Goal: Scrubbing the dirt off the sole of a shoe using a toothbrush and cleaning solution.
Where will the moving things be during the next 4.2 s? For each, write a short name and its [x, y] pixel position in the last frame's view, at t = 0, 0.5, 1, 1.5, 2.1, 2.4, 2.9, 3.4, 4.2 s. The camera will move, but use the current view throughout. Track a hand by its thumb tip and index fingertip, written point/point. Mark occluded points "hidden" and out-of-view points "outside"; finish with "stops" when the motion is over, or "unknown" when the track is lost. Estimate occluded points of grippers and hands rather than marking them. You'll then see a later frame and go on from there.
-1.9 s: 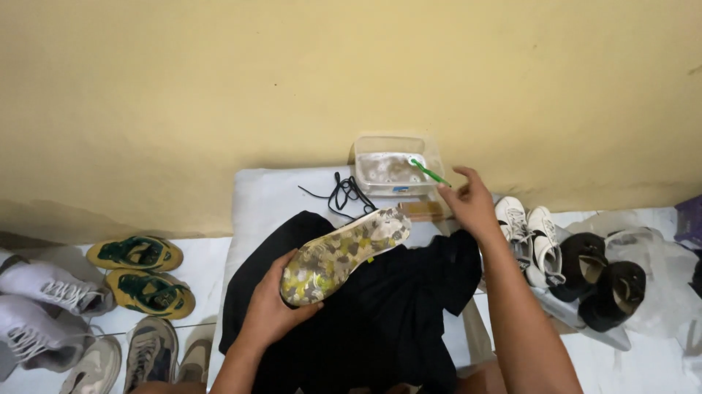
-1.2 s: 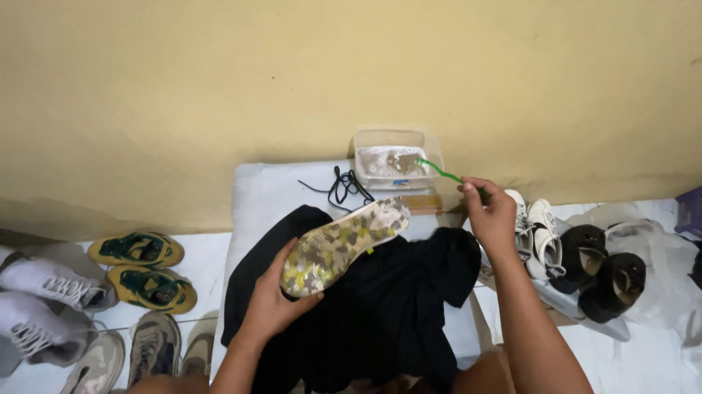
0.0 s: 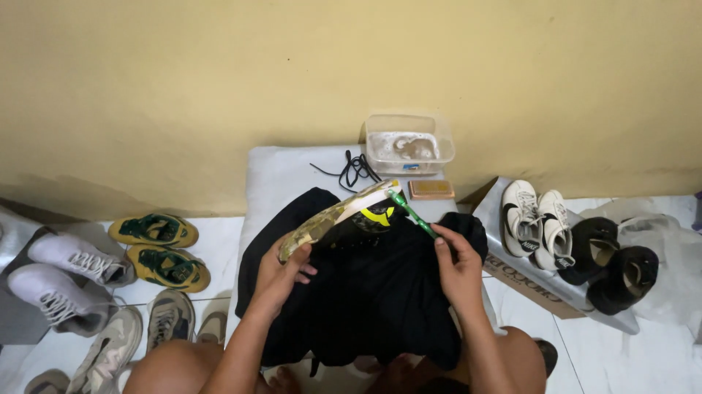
green toothbrush: [417, 218] [402, 212] [392, 225] [368, 237] [397, 219] [417, 208] [357, 239] [334, 260] [312, 274]
left hand: [307, 242]/[299, 232] [311, 251]/[298, 233] [310, 252]/[298, 233] [310, 251]/[304, 233] [310, 251]/[298, 233] [309, 252]/[297, 233] [311, 251]/[301, 233] [312, 253]/[307, 236] [316, 259]/[311, 236]
right hand: [440, 239]/[433, 225] [423, 238]/[415, 227] [413, 246]/[405, 233] [398, 258]/[389, 242] [416, 246]/[408, 231] [433, 238]/[427, 222] [386, 263]/[377, 248] [367, 277]/[357, 262] [352, 291]/[340, 275]

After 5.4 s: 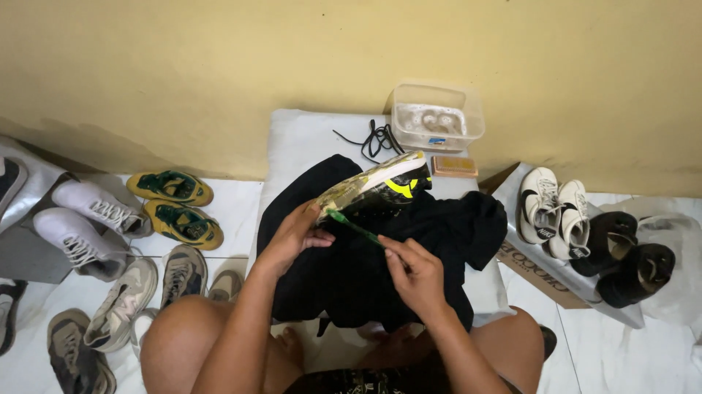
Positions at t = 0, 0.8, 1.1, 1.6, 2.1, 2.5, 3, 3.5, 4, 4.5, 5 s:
green toothbrush: [359, 230] [420, 199] [423, 196] [427, 198] [436, 177] [431, 179] [479, 125] [473, 127] stops
black cloth: [372, 254] [372, 254] [372, 254] [372, 254] [372, 254] [372, 254] [372, 254] [372, 254] [386, 251] [358, 250] [357, 250]
right hand: [393, 249]/[383, 237] [435, 226]/[429, 214] [443, 222]/[436, 209] [453, 218]/[447, 205] [451, 209]/[445, 196] [448, 206]/[443, 194] [491, 134]/[486, 127] [536, 153]/[521, 149] [528, 193]/[522, 195] [388, 189]/[390, 169] [315, 259]/[309, 238]

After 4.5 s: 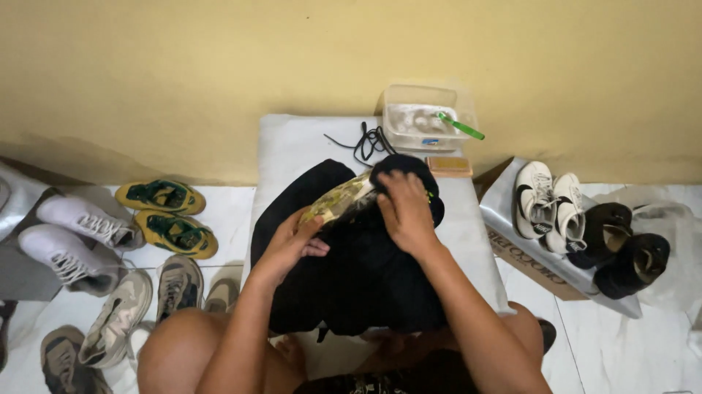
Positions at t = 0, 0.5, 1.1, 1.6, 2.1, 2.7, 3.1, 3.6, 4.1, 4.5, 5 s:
black sneaker with camouflage sole: [354, 197] [360, 189] [357, 192] [352, 198] [355, 193] [358, 194] [362, 195] [372, 205] [364, 205] [350, 216] [342, 214]
left hand: [320, 214]/[314, 206] [315, 218]/[315, 205] [319, 213]/[315, 206] [318, 214]/[313, 207] [322, 216]/[314, 206] [324, 218]/[314, 206] [325, 220]/[314, 204] [329, 247]/[310, 193] [309, 241]/[311, 206] [297, 241]/[305, 214] [298, 245]/[303, 226]
right hand: [379, 194]/[381, 172] [308, 269]/[301, 247] [347, 211]/[350, 185] [377, 193]/[385, 177] [376, 213]/[379, 188] [365, 225]/[365, 206] [432, 193]/[433, 172] [460, 194]/[452, 197] [476, 182]/[472, 186] [427, 208]/[425, 200] [362, 236]/[370, 224]

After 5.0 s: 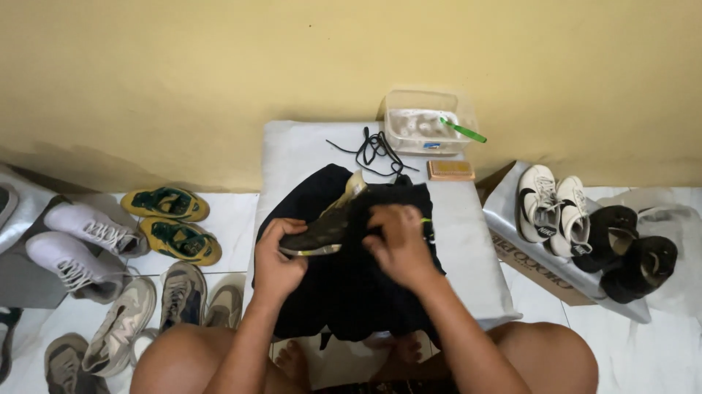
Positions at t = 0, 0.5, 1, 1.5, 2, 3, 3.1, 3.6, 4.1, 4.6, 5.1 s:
black sneaker with camouflage sole: [343, 220] [351, 221] [359, 216] [371, 214] [366, 220] [368, 209] [373, 206] [368, 211] [361, 210] [363, 211] [361, 218]
green toothbrush: [465, 131] [465, 131] [465, 131] [471, 126] [477, 150] [444, 183] [434, 192] [418, 219] [427, 203] [423, 190] [433, 209]
black cloth: [351, 266] [363, 266] [373, 257] stops
left hand: [300, 252]/[305, 232] [295, 256]/[300, 237] [290, 265]/[328, 241] [325, 229]/[351, 217] [384, 205]/[387, 200] [370, 203]/[359, 185] [373, 208]/[363, 192] [380, 221]/[365, 207] [378, 220]/[365, 205] [381, 221]/[366, 204] [365, 254]/[344, 197]
right hand: [364, 242]/[371, 230] [475, 215]/[471, 209] [496, 134]/[505, 119] [499, 125]/[490, 115] [498, 176]/[490, 162] [457, 215]/[445, 212] [453, 225]/[440, 224] [451, 239]/[437, 223] [456, 229]/[444, 217] [454, 212]/[442, 197] [464, 233]/[452, 217]

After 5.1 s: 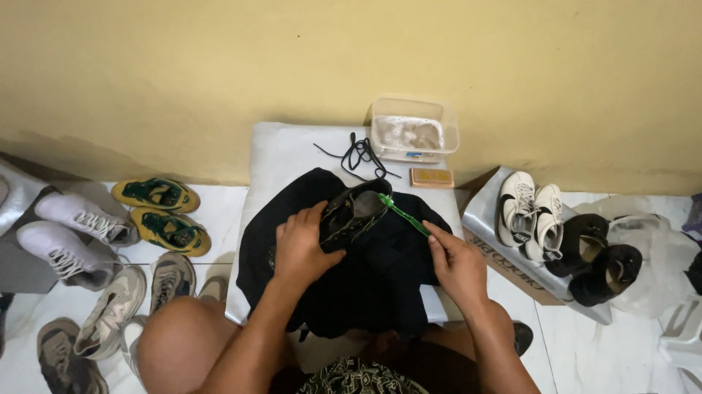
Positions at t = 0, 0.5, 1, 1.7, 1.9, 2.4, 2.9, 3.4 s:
black sneaker with camouflage sole: [340, 223] [326, 202] [331, 195] [316, 194] [322, 196] [333, 199] [330, 196] [327, 196]
green toothbrush: [408, 218] [393, 220] [401, 214] [345, 256] [372, 229] [365, 250] [362, 229] [362, 224]
left hand: [342, 257]/[325, 203] [308, 222]/[337, 180] [344, 224]/[345, 200] [335, 206]/[327, 203] [350, 211]/[349, 192] [355, 209]/[347, 200] [344, 207]/[343, 198] [342, 207]/[341, 196]
right hand: [434, 242]/[424, 226] [422, 234]/[409, 225] [432, 228]/[421, 221] [382, 269]/[369, 260] [397, 249]/[387, 241] [391, 252]/[382, 246] [383, 236]/[376, 235] [379, 230]/[372, 226]

